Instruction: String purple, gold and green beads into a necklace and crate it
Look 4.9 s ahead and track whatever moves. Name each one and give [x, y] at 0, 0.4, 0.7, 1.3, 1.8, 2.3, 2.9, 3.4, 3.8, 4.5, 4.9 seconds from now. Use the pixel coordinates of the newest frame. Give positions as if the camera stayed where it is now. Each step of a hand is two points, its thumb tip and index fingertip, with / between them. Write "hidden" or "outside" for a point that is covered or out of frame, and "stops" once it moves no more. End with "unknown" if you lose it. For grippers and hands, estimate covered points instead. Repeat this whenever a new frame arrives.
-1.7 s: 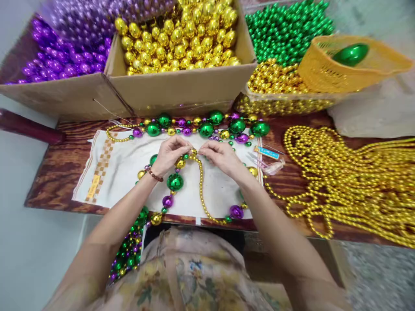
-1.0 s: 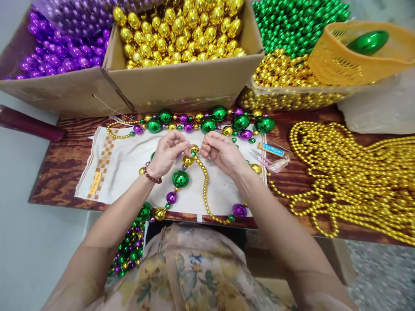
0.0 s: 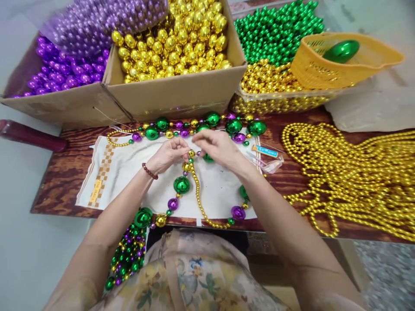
pink thread snips: [261, 163] [261, 163] [261, 163] [261, 163] [261, 163] [261, 163] [261, 163] [261, 163] [261, 163] [259, 166] [271, 173]
left hand: [192, 150]/[186, 150] [193, 154]/[186, 154] [192, 160]/[186, 156] [189, 154]/[185, 156] [189, 152]/[186, 155] [182, 144]/[178, 148] [190, 148]/[182, 150] [204, 144]/[195, 143] [207, 144]/[199, 143] stops
right hand: [194, 142]/[189, 142] [202, 158]/[201, 164] [198, 168]/[201, 174] [188, 153]/[188, 155] [189, 151]/[190, 152] [210, 143]/[212, 143] [198, 149]/[197, 150] [246, 139]/[243, 142] [255, 164]/[259, 162] [265, 152]/[261, 155] [279, 166]/[278, 169]

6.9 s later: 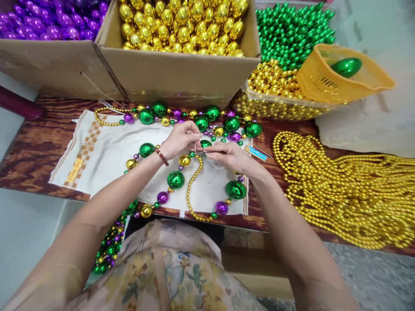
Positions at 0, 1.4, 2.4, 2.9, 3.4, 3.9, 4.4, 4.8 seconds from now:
purple, gold and green bead necklace: [185, 181] [194, 184] [189, 180] [188, 180] [179, 177] [165, 157] [160, 143] [159, 140]
pink thread snips: [204, 153] [242, 154] stops
blue lighter: [257, 153] hidden [253, 149] [288, 145] [196, 150] [178, 120] [167, 107] [164, 105]
left hand: [203, 135]/[198, 136] [226, 138]/[220, 138] [184, 157]/[182, 153] [187, 162]/[185, 154] [170, 159]/[172, 148] [153, 131]/[156, 125] [146, 117]/[148, 117] [146, 111]/[148, 117]
right hand: [206, 157]/[199, 154] [242, 158]/[241, 154] [256, 153]/[258, 150] [282, 150]/[284, 146] [191, 155]/[190, 155] [175, 125]/[175, 125] [167, 111]/[164, 111] [158, 98]/[168, 112]

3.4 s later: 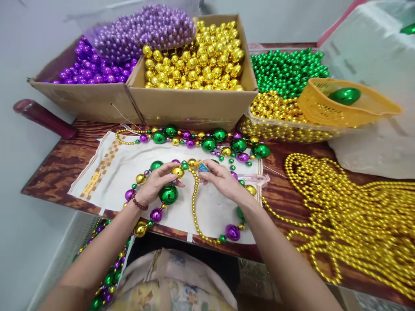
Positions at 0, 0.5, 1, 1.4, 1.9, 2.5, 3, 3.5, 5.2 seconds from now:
purple, gold and green bead necklace: [187, 194] [176, 175] [172, 163] [172, 160] [171, 161] [172, 161] [175, 165] [175, 170] hidden
blue lighter: [204, 168] [186, 140] [177, 129] [175, 128] [175, 129] [176, 129] [257, 126] [260, 167] [262, 171]
left hand: [179, 175]/[181, 166] [165, 149]/[167, 144] [160, 137]/[160, 137] [159, 133]/[161, 137] [159, 132]/[161, 138] [160, 132]/[162, 138] [162, 136]/[161, 134] [161, 141]/[162, 132] [126, 210]/[123, 178]
right hand: [199, 173]/[198, 173] [184, 145]/[184, 145] [178, 132]/[175, 133] [171, 122]/[179, 133] [171, 124]/[179, 135] [172, 126]/[180, 135] [249, 131]/[248, 130] [261, 170]/[263, 173] unknown

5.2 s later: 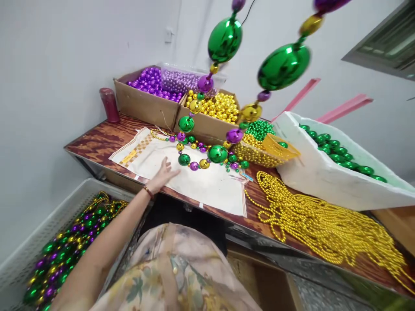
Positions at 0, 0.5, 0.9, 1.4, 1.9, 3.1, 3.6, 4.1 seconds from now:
purple, gold and green bead necklace: hidden [250, 122] [206, 148] [177, 156] [104, 206] [94, 228] hidden hidden
left hand: [180, 167]/[169, 154] [172, 167]/[166, 163] [140, 165]/[133, 159] [90, 181]/[76, 176] [5, 274]/outside unknown

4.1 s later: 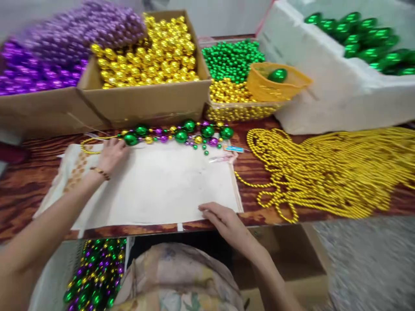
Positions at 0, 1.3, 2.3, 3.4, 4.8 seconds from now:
long strand of small gold beads: [254, 185] [259, 198] [248, 193] [251, 200] [249, 200]
white thread: [88, 126] [101, 145] [100, 146] [112, 155] [134, 152]
left hand: [127, 152]/[128, 152] [214, 199]/[213, 201] [205, 197]/[203, 202] [207, 193]/[209, 190] [205, 190]/[203, 196]
right hand: [207, 211]/[200, 210] [220, 205]/[219, 212] [206, 216]/[204, 219] [209, 196]/[200, 185] [218, 176]/[218, 181]

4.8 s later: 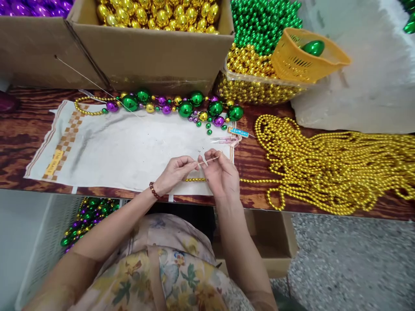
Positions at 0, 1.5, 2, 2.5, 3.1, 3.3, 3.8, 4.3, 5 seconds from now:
long strand of small gold beads: [243, 181] [232, 179] outside [161, 155] [152, 194] [152, 193] [141, 193] [135, 195] [137, 194]
white thread: [130, 111] [139, 120] [132, 116] [91, 101] [78, 97] [79, 106] [83, 113] [90, 116] [75, 93]
left hand: [202, 162]/[198, 170] [193, 178]/[178, 183] [234, 130]/[215, 134] unknown
right hand: [217, 151]/[216, 156] [264, 182]/[258, 179] outside [248, 210]/[237, 179] [203, 197]/[202, 194] unknown

